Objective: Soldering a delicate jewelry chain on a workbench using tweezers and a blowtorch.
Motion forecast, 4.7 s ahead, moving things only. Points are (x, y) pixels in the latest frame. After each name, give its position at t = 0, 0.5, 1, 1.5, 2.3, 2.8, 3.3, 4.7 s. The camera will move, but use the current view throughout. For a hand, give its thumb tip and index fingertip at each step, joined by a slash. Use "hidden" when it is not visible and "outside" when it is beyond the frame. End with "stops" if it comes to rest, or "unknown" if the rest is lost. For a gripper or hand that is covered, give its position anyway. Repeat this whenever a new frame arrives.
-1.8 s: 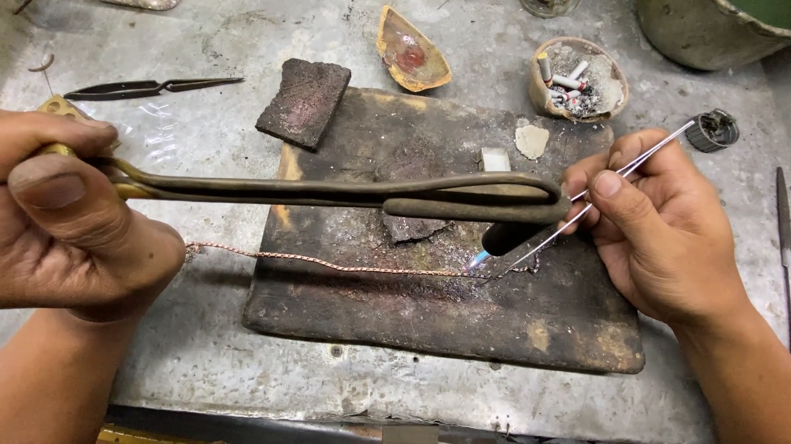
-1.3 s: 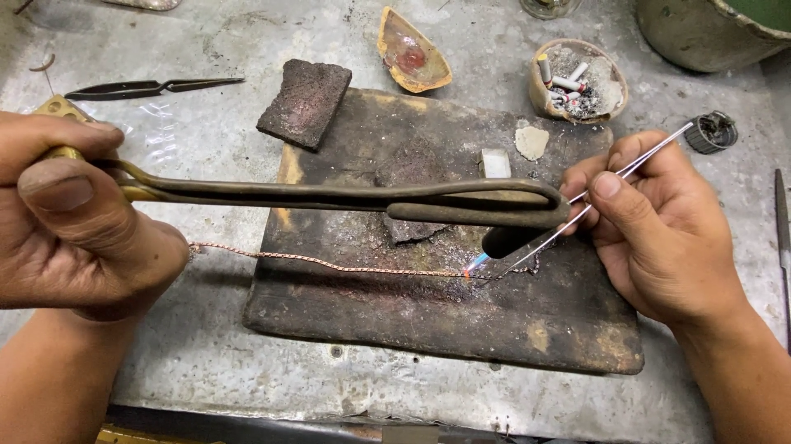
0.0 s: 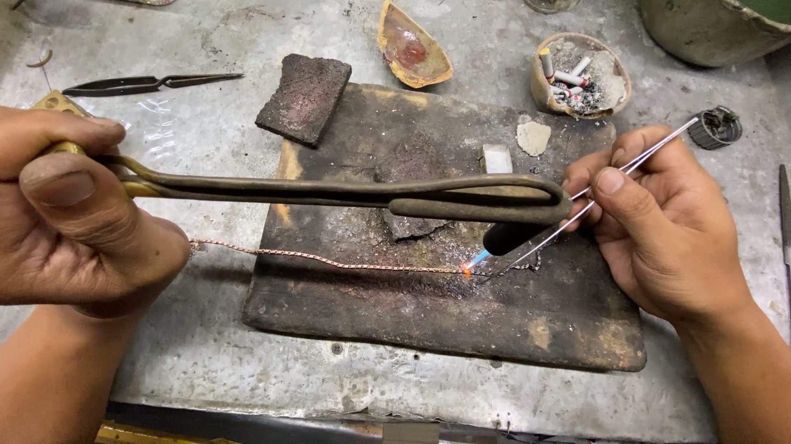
long brass blowtorch: (319, 192) (306, 155) (304, 143) (304, 151) (303, 143) (303, 143) (291, 128) (289, 137)
long silver tweezers: (601, 191) (616, 171) (611, 173) (610, 175) (606, 175) (607, 175) (624, 133) (619, 144)
left hand: (55, 168)/(106, 132) (36, 145)/(83, 145) (37, 136)/(80, 108) (32, 149)/(78, 124) (44, 137)/(81, 117) (43, 140)/(78, 113) (1, 126)/(54, 97) (8, 122)/(60, 103)
right hand: (607, 176)/(621, 160) (625, 164)/(642, 148) (636, 170)/(664, 150) (632, 172)/(664, 154) (627, 172)/(658, 154) (630, 170)/(661, 153) (648, 121)/(673, 97) (634, 131)/(632, 128)

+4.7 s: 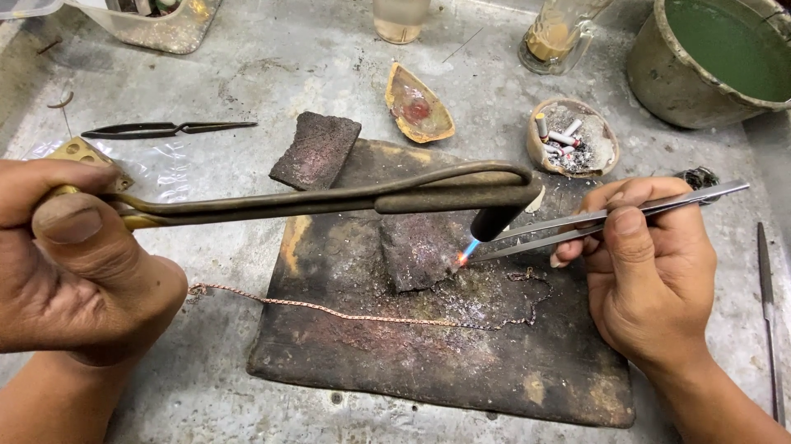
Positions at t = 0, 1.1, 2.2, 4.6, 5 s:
long brass blowtorch: (309, 202) (309, 204) (310, 204) (292, 190) (295, 191)
long silver tweezers: (611, 218) (607, 219) (607, 221) (647, 224) (653, 218)
left hand: (65, 206)/(102, 174) (58, 209)/(99, 181) (67, 210)/(104, 176) (39, 196)/(84, 187) (51, 199)/(92, 191)
right hand: (624, 209)/(623, 204) (619, 212)/(619, 204) (619, 212)/(620, 206) (641, 217)/(657, 213) (669, 214)/(676, 206)

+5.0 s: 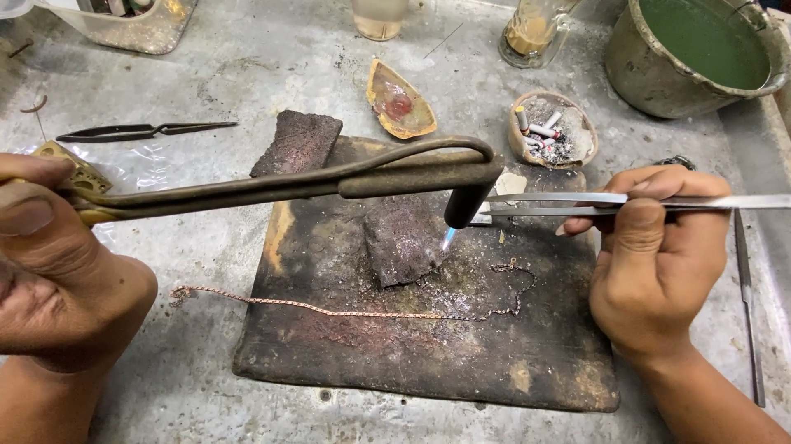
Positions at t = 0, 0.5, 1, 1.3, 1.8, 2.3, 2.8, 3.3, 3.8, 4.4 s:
long brass blowtorch: (277, 187) (304, 246) (315, 267) stops
long silver tweezers: (630, 203) (577, 228) (571, 232) stops
left hand: (19, 199)/(65, 191) (61, 230)/(104, 206) (88, 247)/(120, 220) (94, 249)/(128, 221) (89, 248)/(119, 223) (79, 264)/(119, 225) (73, 263)/(116, 224) (81, 255)/(120, 220) (103, 248)/(117, 216) (95, 248)/(121, 216)
right hand: (645, 199)/(652, 191) (581, 210)/(572, 221) (571, 215)/(563, 222) (568, 217)/(562, 223) stops

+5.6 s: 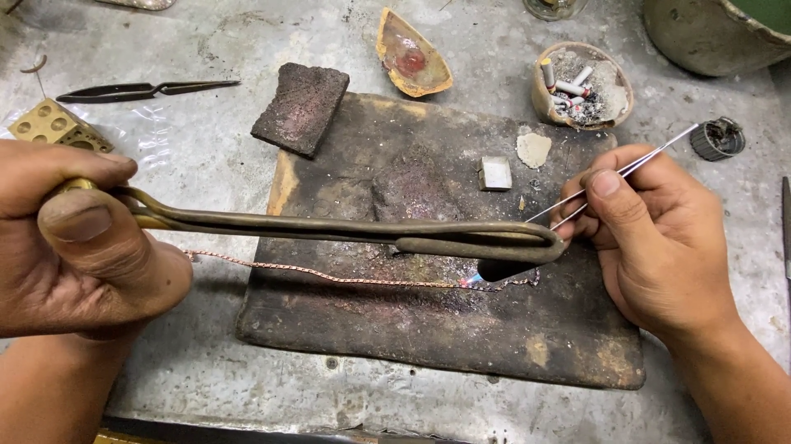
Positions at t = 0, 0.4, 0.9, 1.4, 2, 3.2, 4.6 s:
long brass blowtorch: (321, 227) (322, 227) (324, 227) (324, 228) (324, 229) (298, 180) (283, 176)
long silver tweezers: (598, 191) (598, 192) (598, 193) (597, 193) (597, 193) (608, 175) (600, 188)
left hand: (98, 193)/(118, 163) (95, 192)/(121, 164) (104, 194)/(124, 161) (97, 198)/(126, 163) (100, 195)/(127, 164) (11, 177)/(55, 168) (5, 172)/(56, 152)
right hand: (597, 175)/(588, 185) (597, 175)/(587, 185) (596, 175)/(586, 185) (597, 176)/(587, 186) (597, 176)/(587, 185) (629, 178)/(616, 165) (630, 174)/(606, 170)

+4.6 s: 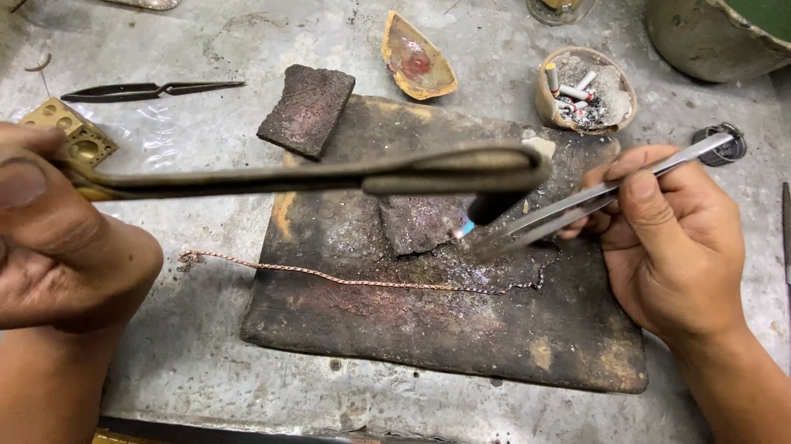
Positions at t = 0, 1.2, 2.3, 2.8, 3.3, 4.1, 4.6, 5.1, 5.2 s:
long brass blowtorch: (289, 179) (323, 240) (321, 238) (321, 238) (321, 236) (321, 237) (322, 231) (245, 140) (229, 121)
long silver tweezers: (606, 194) (604, 197) (605, 198) (605, 197) (604, 197) (605, 198) (612, 191) (626, 145) (616, 133)
left hand: (14, 175)/(63, 154) (68, 199)/(107, 188) (57, 215)/(103, 189) (58, 207)/(111, 180) (67, 202)/(113, 175) (67, 206)/(120, 177) (72, 199)/(120, 170) unknown
right hand: (636, 180)/(611, 175) (607, 186)/(592, 188) (603, 187)/(590, 189) (604, 187)/(592, 189) (606, 187)/(592, 189) (608, 187)/(593, 189) (619, 181)/(602, 184) (628, 137)/(645, 124) (610, 126)/(623, 113)

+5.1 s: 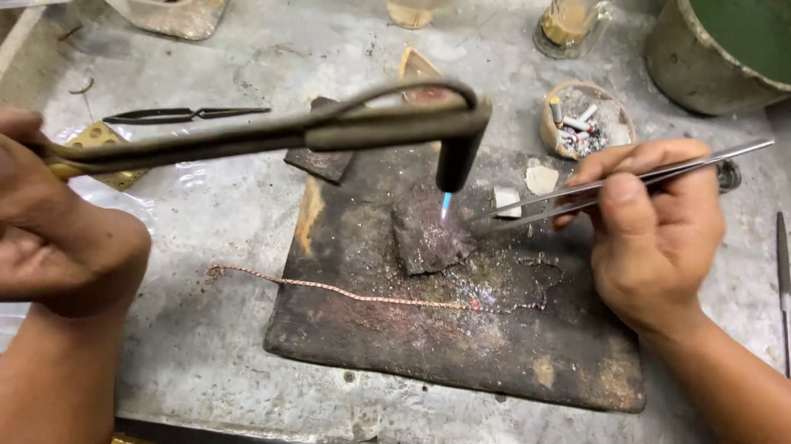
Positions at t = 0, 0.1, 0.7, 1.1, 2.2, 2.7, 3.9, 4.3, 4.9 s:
long brass blowtorch: (277, 171) (263, 154) (288, 183) (287, 183) (343, 262) stops
long silver tweezers: (620, 185) (611, 174) (580, 183) (578, 183) (584, 220) stops
right hand: (622, 179)/(638, 167) (606, 169)/(618, 156) (580, 177)/(589, 168) (582, 173)/(591, 165) (581, 208)/(583, 212) (578, 210)/(578, 213) stops

